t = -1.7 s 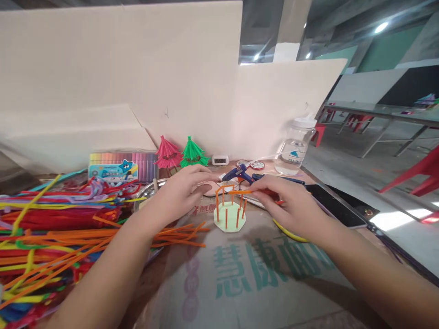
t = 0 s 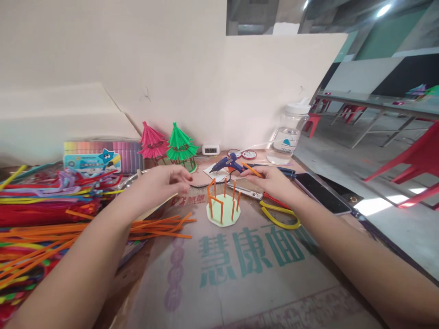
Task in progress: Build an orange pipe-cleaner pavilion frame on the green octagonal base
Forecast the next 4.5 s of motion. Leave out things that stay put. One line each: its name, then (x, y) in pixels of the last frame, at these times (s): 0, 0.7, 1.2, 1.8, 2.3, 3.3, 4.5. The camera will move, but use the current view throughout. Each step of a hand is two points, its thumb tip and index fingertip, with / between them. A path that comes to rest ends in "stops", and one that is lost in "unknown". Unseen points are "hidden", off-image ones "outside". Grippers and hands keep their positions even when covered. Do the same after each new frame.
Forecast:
long orange pipe cleaner: (252, 170) (258, 167) (263, 165) (238, 199) (238, 194) (223, 187) (223, 193)
left hand: (192, 187)/(192, 186) (209, 197)/(208, 197) (199, 176)/(196, 179) (213, 197)/(213, 195) (214, 192)/(213, 190) (202, 186)/(208, 188) (210, 190)/(213, 189)

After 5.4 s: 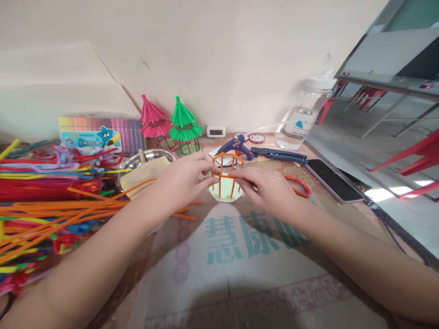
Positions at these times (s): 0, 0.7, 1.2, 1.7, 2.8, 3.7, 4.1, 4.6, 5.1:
left hand: (218, 178)/(219, 176) (216, 174)/(219, 176) (216, 175)/(221, 176) (217, 176)/(222, 176) (237, 186)/(237, 175) (222, 184)/(224, 173) (218, 182)/(221, 175) (220, 178)/(220, 177) (219, 178)/(220, 177)

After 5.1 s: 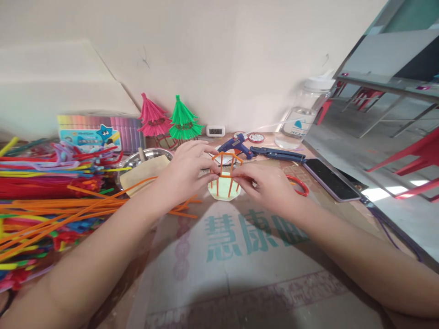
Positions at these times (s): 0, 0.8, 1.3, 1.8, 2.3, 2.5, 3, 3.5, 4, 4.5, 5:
long orange pipe cleaner: (228, 175) (228, 176) (228, 176) (227, 175) (228, 176) (228, 176) (230, 177) (230, 173) (247, 167) (242, 124) (238, 122)
scissors with red and yellow handles: (297, 185) (297, 185) (297, 185) (297, 185) (297, 185) (297, 185) (297, 185) (297, 185) (297, 185) (297, 185) (276, 179)
left hand: (219, 177)/(219, 175) (230, 181)/(233, 177) (226, 182)/(229, 175) (220, 175)/(219, 177) (222, 174)/(220, 174) (229, 179)/(229, 173) (233, 181)/(228, 177) (234, 177)/(237, 171) (248, 187)/(261, 169) (221, 150)/(214, 155) (206, 137)/(199, 147)
right hand: (237, 178)/(231, 178) (237, 178)/(227, 175) (236, 178)/(227, 177) (237, 177)/(228, 178) (236, 178)/(229, 179) (236, 179)/(230, 178) (236, 178)/(231, 178) (238, 173)/(237, 174) (258, 165)/(255, 169) (303, 163)/(300, 158) (281, 189)/(273, 173)

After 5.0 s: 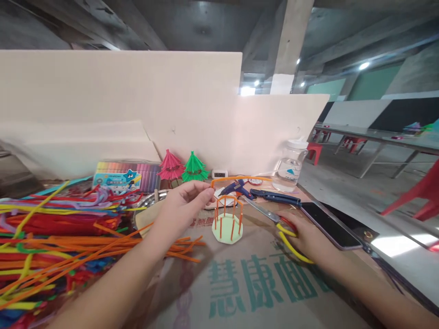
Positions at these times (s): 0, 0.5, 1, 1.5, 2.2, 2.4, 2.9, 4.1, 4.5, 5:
long orange pipe cleaner: (240, 177) (234, 187) (246, 203) (241, 208) (246, 228) stops
short orange pipe cleaner piece: hidden hidden hidden (226, 198) (212, 188) (216, 196) hidden hidden hidden hidden
scissors with red and yellow handles: (279, 222) (253, 234) (255, 234) (265, 231) (272, 224) stops
blue hot glue gun: (235, 188) (235, 188) (235, 188) (235, 188) (235, 188) (235, 188) (234, 185) (252, 198) stops
left hand: (218, 191)/(212, 195) (218, 195)/(211, 199) (229, 212)/(227, 217) (225, 206)/(220, 210) (210, 191)/(211, 192) (214, 193)/(211, 199) (212, 195)/(216, 190) (218, 214)/(216, 210) (223, 222)/(226, 223) (224, 224)/(228, 229)
right hand: (285, 233)/(275, 216) (259, 261)/(242, 241) (249, 256)/(239, 237) (255, 237)/(255, 223) (272, 223)/(272, 220) (261, 202)/(260, 200) (237, 193)/(240, 190) (253, 204)/(262, 217) (252, 206)/(254, 206) (252, 205)/(253, 204)

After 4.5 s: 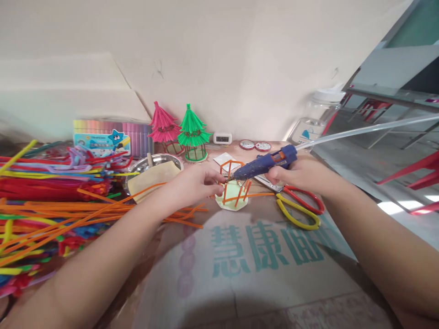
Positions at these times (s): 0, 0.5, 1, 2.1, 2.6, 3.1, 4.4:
blue hot glue gun: (268, 163) (269, 163) (268, 164) (270, 163) (277, 162) (283, 161) (289, 157)

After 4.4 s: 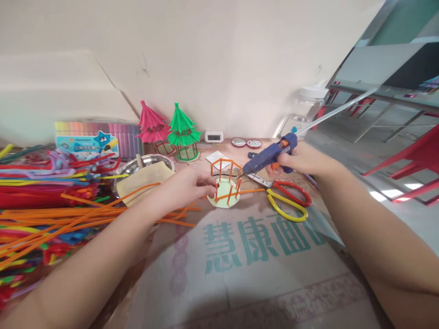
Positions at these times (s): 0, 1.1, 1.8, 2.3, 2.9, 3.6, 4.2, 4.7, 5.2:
short orange pipe cleaner piece: hidden (202, 158) (206, 161) (217, 172) (222, 174) (224, 174) (231, 183) stops
blue hot glue gun: (272, 154) hidden (230, 148) stops
left hand: (216, 191)/(217, 194) (203, 164)/(205, 160) (205, 164)/(207, 165) (214, 175)/(218, 173) (221, 177)/(221, 170) (222, 191)/(221, 189) (227, 196)/(225, 190) (218, 191)/(219, 180) (219, 192)/(224, 184)

